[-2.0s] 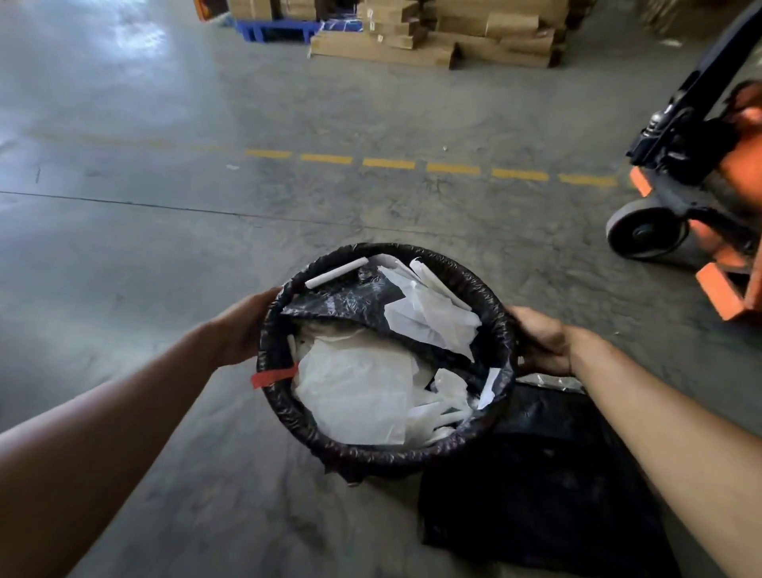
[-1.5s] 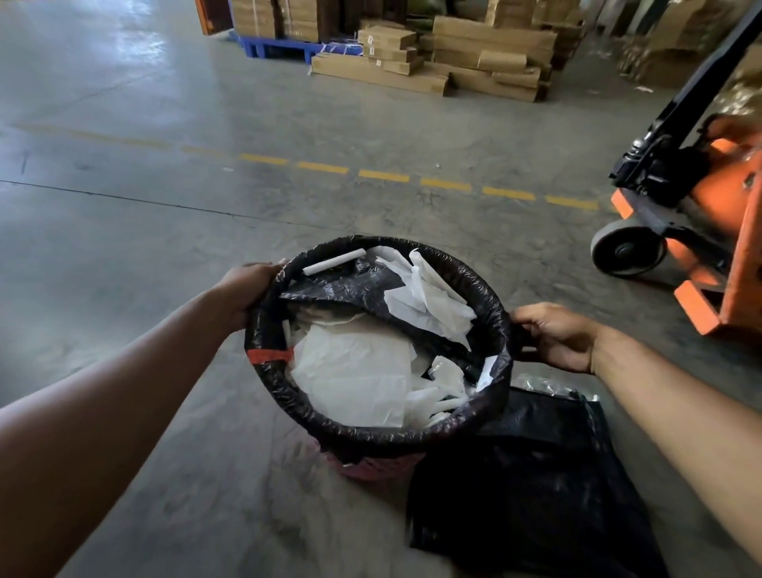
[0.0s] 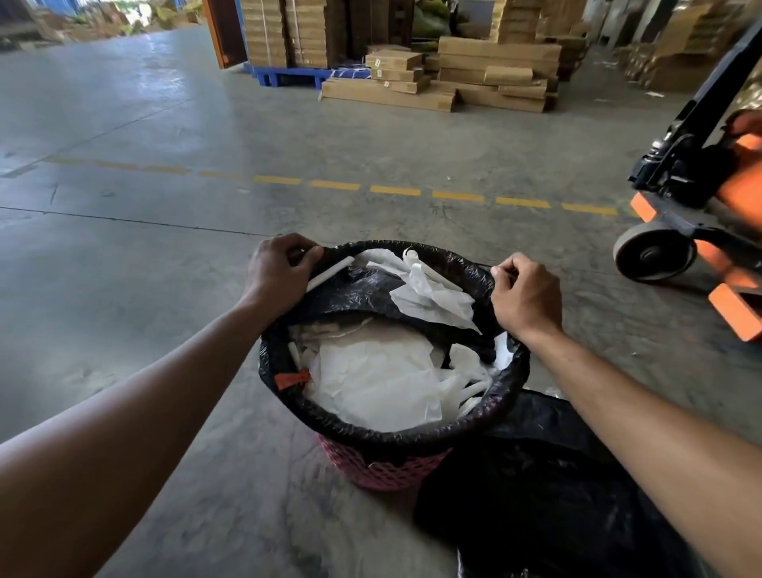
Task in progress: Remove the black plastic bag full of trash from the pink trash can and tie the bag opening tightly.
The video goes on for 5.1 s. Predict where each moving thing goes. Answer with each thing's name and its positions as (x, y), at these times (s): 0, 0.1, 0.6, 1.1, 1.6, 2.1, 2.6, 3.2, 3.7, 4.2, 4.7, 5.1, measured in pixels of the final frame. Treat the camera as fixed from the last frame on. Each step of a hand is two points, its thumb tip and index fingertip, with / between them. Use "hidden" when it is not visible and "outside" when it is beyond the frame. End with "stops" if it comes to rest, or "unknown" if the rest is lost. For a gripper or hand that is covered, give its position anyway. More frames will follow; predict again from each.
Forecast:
left hand: (318, 246)/(318, 247) (324, 250)/(325, 250) (306, 270)/(286, 280) (256, 357)/(254, 362) (247, 304)/(237, 334) (218, 203)/(211, 227) (386, 226)/(397, 186) (421, 223)/(443, 262) (391, 228)/(400, 249) (424, 251)/(409, 275) (410, 292)/(406, 290) (383, 270)/(360, 278)
right hand: (497, 267)/(499, 277) (495, 264)/(496, 274) (502, 275)/(516, 273) (552, 371)/(538, 377) (557, 338)/(544, 347) (581, 270)/(589, 268) (467, 214)/(456, 205) (460, 237)/(437, 216) (442, 271)/(447, 266) (425, 276)/(430, 271) (439, 259)/(405, 249) (436, 276)/(434, 277)

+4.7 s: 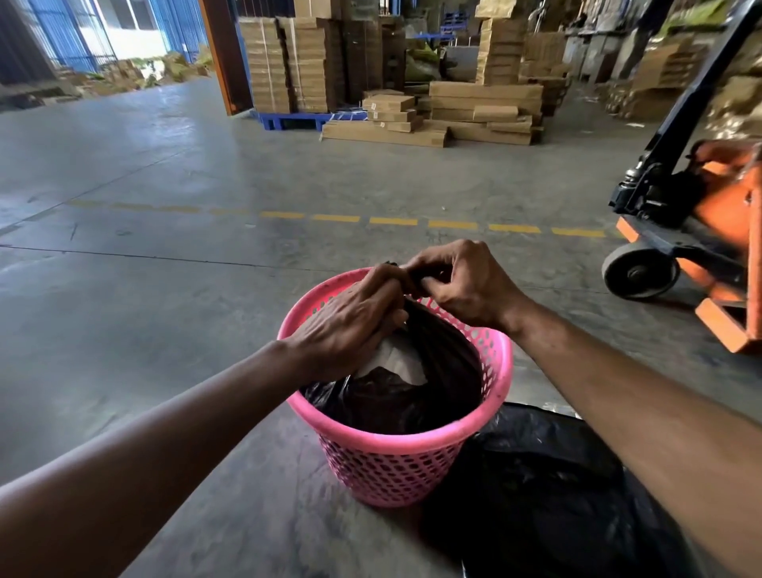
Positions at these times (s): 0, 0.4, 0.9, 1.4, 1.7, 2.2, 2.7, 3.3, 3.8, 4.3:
full black trash bag: (399, 369) (391, 368) (393, 369) (390, 375) (391, 374) (390, 375) (383, 378) (396, 378) (393, 374) (403, 371)
left hand: (403, 309)/(400, 307) (379, 291)/(360, 299) (334, 343)/(320, 348) (374, 278)/(376, 316) (400, 292)/(421, 300) (393, 287)/(412, 306) (403, 296)/(404, 315) (393, 333)/(406, 336) (376, 340)/(382, 345) (398, 355)/(402, 324)
right hand: (428, 280)/(399, 273) (427, 296)/(425, 296) (475, 332)/(473, 329) (463, 288)/(464, 290) (416, 270)/(413, 271) (422, 295)/(416, 292) (401, 342)/(408, 340) (416, 311)/(394, 278) (432, 322)/(424, 316) (483, 329)/(487, 304)

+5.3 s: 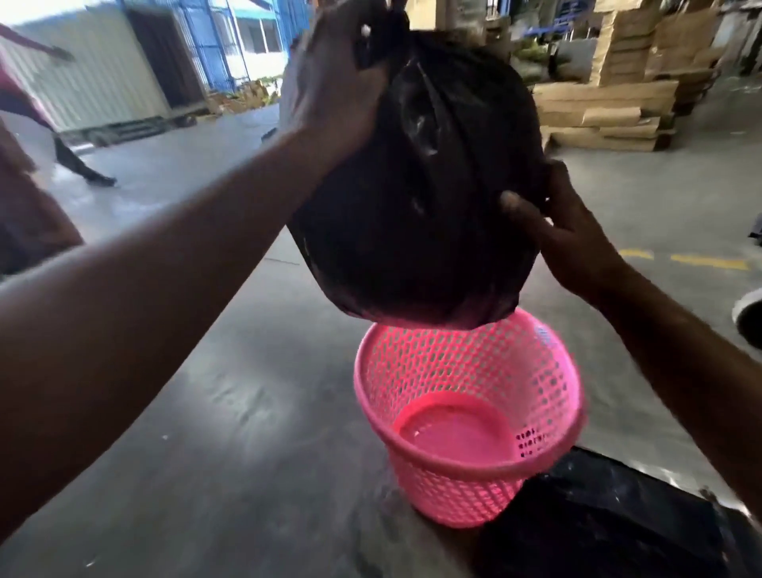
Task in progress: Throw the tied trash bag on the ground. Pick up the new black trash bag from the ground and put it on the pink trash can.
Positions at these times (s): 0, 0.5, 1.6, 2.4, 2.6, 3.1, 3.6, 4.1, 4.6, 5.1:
full black trash bag: (411, 185) (188, 258) outside outside outside outside hidden hidden hidden hidden
new empty black trash bag: (607, 522) (607, 522) (607, 522) (607, 522) (607, 522) (607, 522) (607, 522) (607, 522) (607, 522) (635, 561)
left hand: (393, 68)/(405, 31) (136, 155)/(136, 135) outside outside outside (132, 310)/(141, 294) (416, 435)/(432, 411) (510, 501)/(479, 486) (493, 490)/(487, 480) (497, 493)/(488, 480)
right hand: (512, 197)/(515, 171) (224, 233)/(258, 190) outside outside (7, 356)/(5, 326) (197, 300)/(207, 289) (417, 319)/(425, 313) (623, 474)/(631, 467) outside/(539, 555) outside/(552, 565)

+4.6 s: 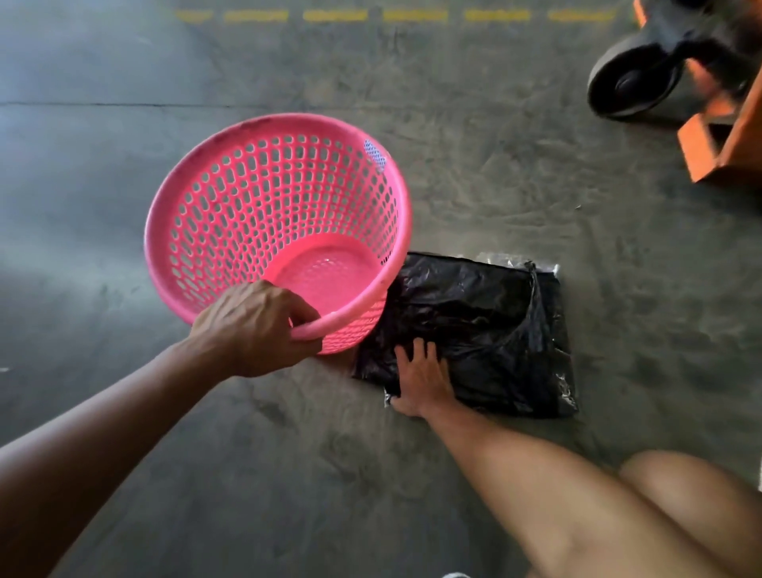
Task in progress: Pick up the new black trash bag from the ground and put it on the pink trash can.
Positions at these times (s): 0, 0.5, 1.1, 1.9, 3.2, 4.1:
new empty black trash bag: (464, 331) (466, 332) (526, 223) (300, 214) (274, 231) (270, 252)
left hand: (317, 338)/(318, 327) (322, 339)/(320, 327) (331, 297)/(330, 286) (188, 235)/(143, 193) (287, 256)/(275, 249) (169, 143)/(167, 134)
right hand: (388, 402)/(400, 349) (408, 369)/(409, 354) (550, 174)/(556, 197) (382, 184)/(426, 138) (263, 230)/(278, 229) (347, 98)/(366, 64)

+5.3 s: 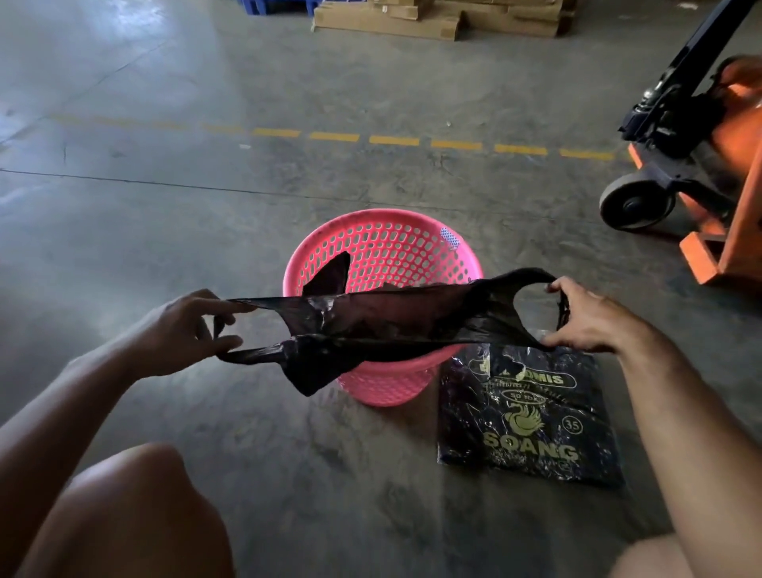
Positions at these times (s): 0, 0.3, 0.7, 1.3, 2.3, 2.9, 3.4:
new empty black trash bag: (387, 324) (378, 355) (379, 317) (378, 313) (374, 318) stops
left hand: (244, 346)/(258, 313) (239, 413)/(251, 344) (261, 324)/(247, 261) (241, 228)/(246, 245) (308, 223)/(299, 232) (312, 255)/(310, 266) (309, 297)/(304, 292)
right hand: (534, 348)/(547, 292) (521, 402)/(524, 335) (502, 340)/(526, 292) (494, 235)/(496, 244) (440, 217)/(456, 227) (431, 237)/(447, 248) (451, 290)/(454, 287)

